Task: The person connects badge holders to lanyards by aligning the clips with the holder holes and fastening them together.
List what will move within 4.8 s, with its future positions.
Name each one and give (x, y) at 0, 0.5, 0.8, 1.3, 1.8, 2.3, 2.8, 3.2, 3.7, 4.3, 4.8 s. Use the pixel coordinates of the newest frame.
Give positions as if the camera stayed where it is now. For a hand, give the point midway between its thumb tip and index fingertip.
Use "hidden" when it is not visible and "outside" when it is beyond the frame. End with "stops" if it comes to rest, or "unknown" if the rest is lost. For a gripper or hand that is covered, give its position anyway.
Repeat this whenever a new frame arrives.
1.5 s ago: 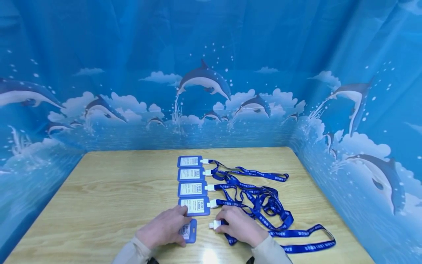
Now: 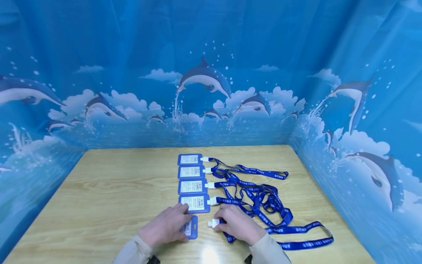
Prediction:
blue badge holder: (189, 227) (189, 227) (190, 228) (192, 228) (193, 228) (195, 227) stops
left hand: (190, 230) (191, 231) (192, 230) (195, 230) (196, 230) (197, 229) stops

